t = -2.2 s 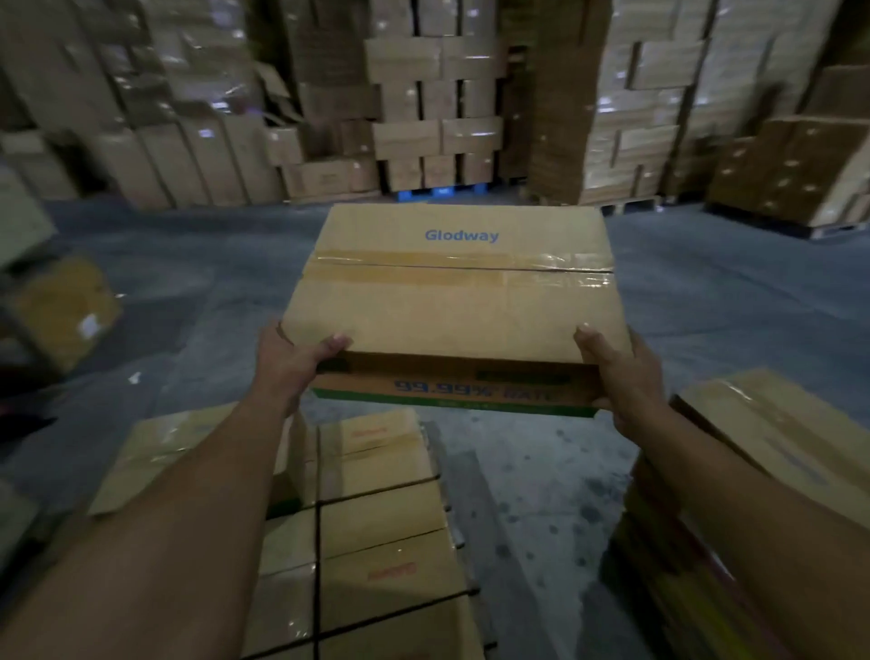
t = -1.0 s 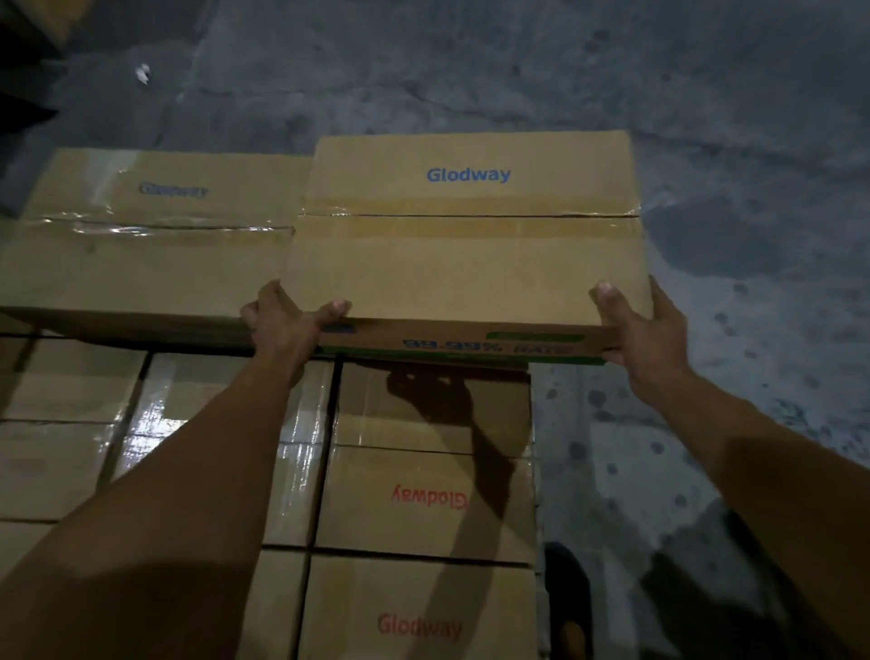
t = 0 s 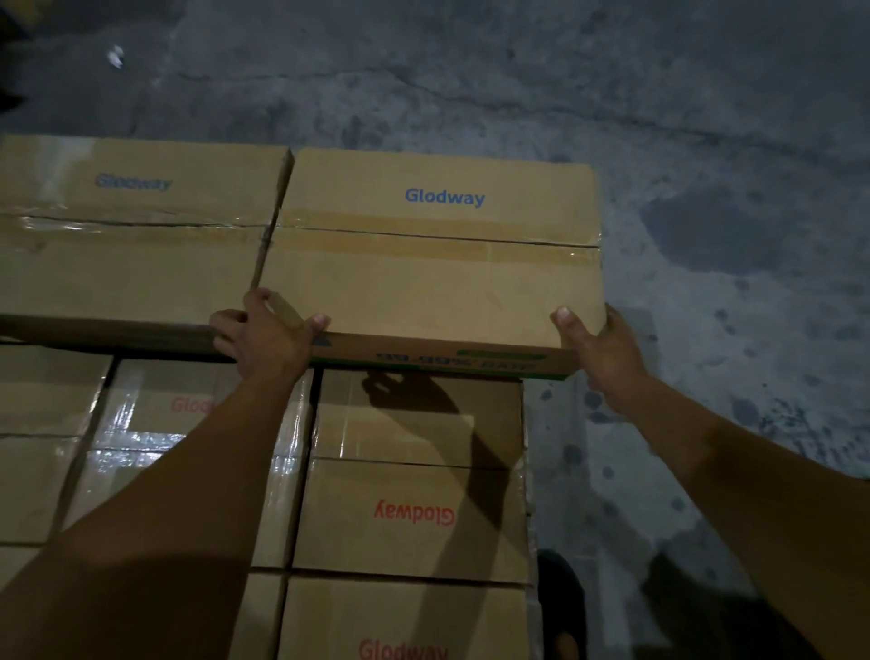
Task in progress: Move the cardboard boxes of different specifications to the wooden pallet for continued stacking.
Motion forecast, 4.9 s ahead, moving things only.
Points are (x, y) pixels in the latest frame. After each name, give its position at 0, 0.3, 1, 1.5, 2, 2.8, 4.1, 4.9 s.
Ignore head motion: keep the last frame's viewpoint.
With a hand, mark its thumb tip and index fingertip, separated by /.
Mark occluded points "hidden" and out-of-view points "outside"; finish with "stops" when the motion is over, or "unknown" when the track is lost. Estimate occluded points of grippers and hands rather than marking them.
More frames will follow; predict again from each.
Glodway carton with green stripe: (432, 259) (513, 256) stops
left hand: (321, 315)/(267, 295) (370, 337)/(321, 303) outside outside outside unknown
right hand: (558, 304)/(580, 301) (605, 308)/(662, 304) outside unknown

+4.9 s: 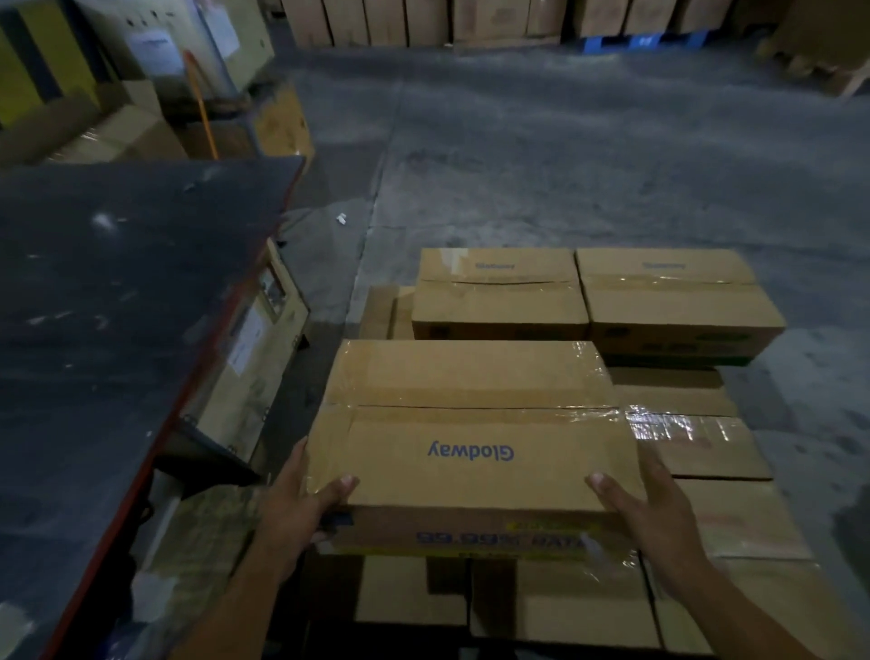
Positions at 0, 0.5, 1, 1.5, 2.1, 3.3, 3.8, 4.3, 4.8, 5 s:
Glodway carton with yellow stripe: (473, 438) (506, 389) (509, 384) (502, 384) (501, 385) (498, 347) stops
left hand: (355, 475)/(329, 438) (422, 416)/(406, 385) (436, 418)/(411, 389) (432, 426)/(419, 395) (432, 419)/(409, 397) outside unknown
right hand: (595, 477)/(613, 442) (603, 421)/(614, 394) (587, 416)/(598, 400) (578, 411)/(594, 396) (577, 419)/(601, 407) unknown

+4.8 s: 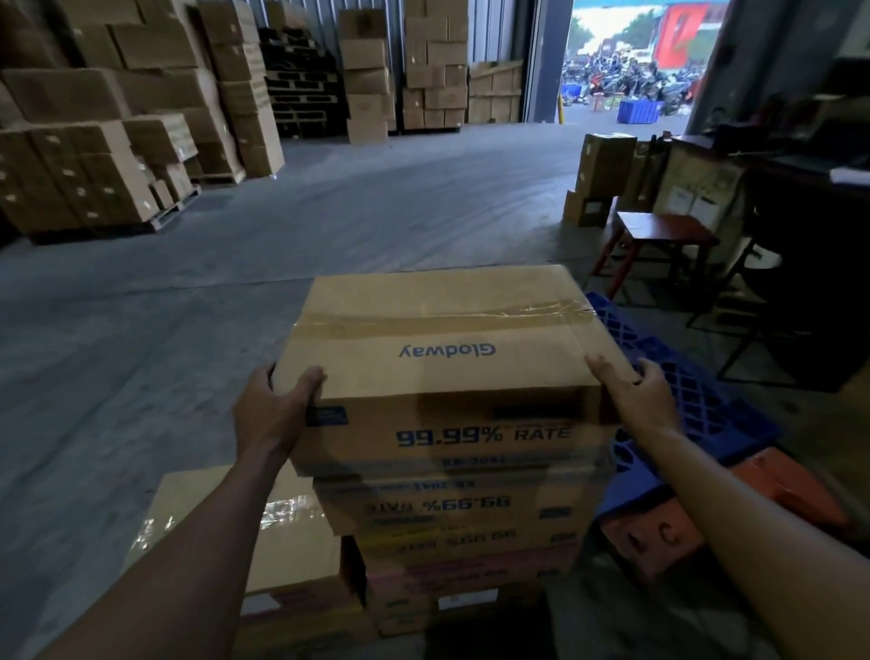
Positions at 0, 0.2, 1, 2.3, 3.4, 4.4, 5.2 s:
Glodway carton with blue-grey stripe: (449, 365) (447, 362) (259, 468) hidden hidden hidden hidden
left hand: (318, 367)/(293, 369) (312, 366)/(300, 369) outside unknown
right hand: (592, 356)/(631, 360) (587, 356)/(598, 361) (470, 346)/(461, 316) unknown

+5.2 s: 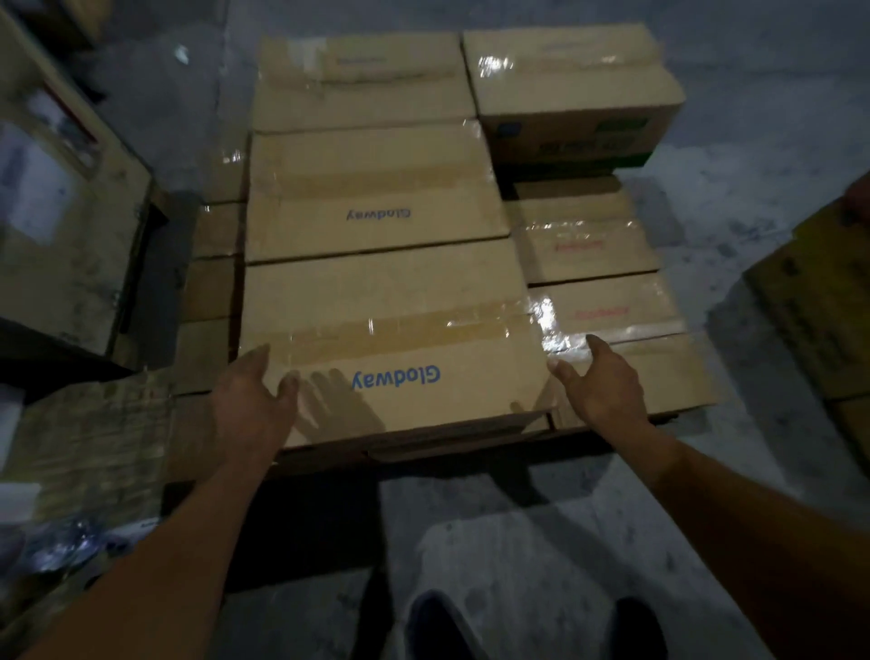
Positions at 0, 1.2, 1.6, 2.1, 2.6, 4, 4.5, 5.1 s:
plain-topped carton with blue-grey stripe: hidden outside outside outside outside outside outside (726, 102)

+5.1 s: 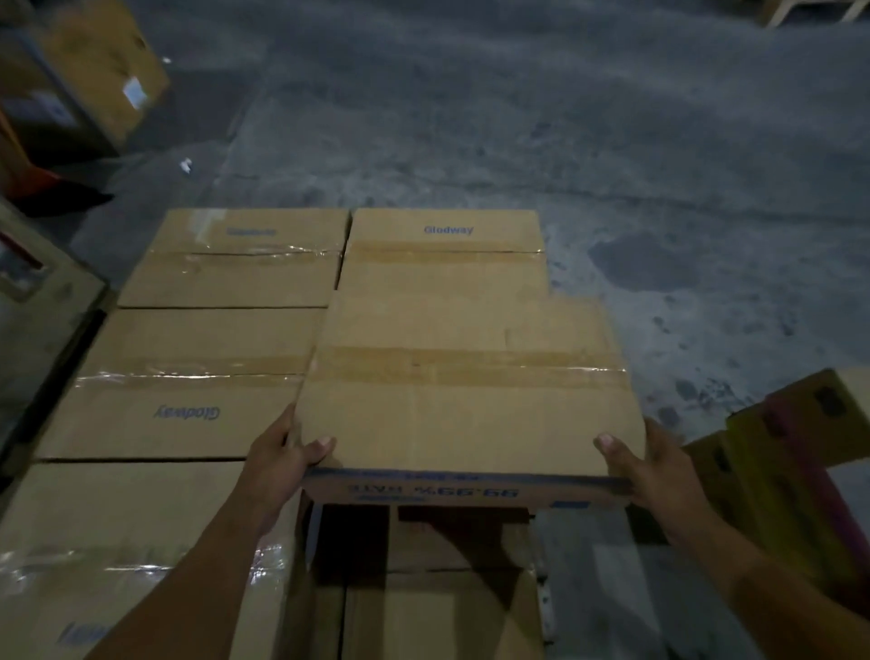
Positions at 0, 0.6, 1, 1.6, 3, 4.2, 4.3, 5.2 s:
plain-topped carton with blue-grey stripe: (469, 395) (443, 377) (444, 377) (443, 380) stops
left hand: (330, 438)/(322, 407) (341, 432)/(312, 406) (348, 428)/(318, 412) (348, 436)/(328, 405) (474, 491)/(449, 424) outside outside outside
right hand: (594, 429)/(611, 412) (549, 419)/(561, 400) (541, 422)/(558, 405) (537, 425)/(556, 414) (712, 586)/(761, 536) unknown

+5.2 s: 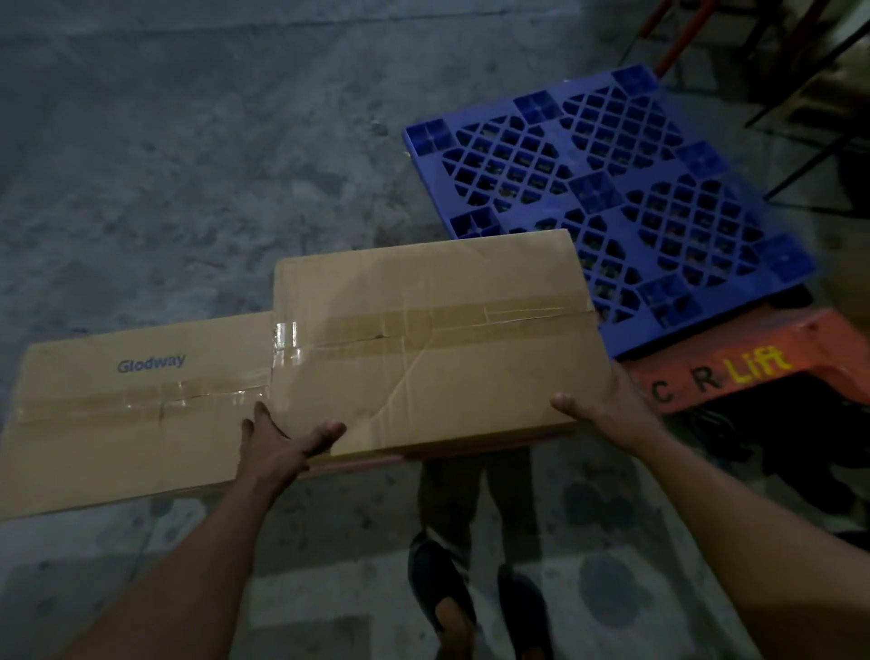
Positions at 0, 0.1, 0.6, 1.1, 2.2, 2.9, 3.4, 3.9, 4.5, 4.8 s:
plain-topped carton with yellow stripe: (435, 343) (438, 348) (474, 408) outside hidden outside outside outside outside outside
left hand: (340, 425)/(272, 411) (341, 428)/(296, 413) (311, 516)/(278, 493) unknown
right hand: (553, 396)/(596, 368) (549, 399)/(585, 382) (623, 325)/(634, 314) outside/(452, 468) outside outside outside outside outside outside

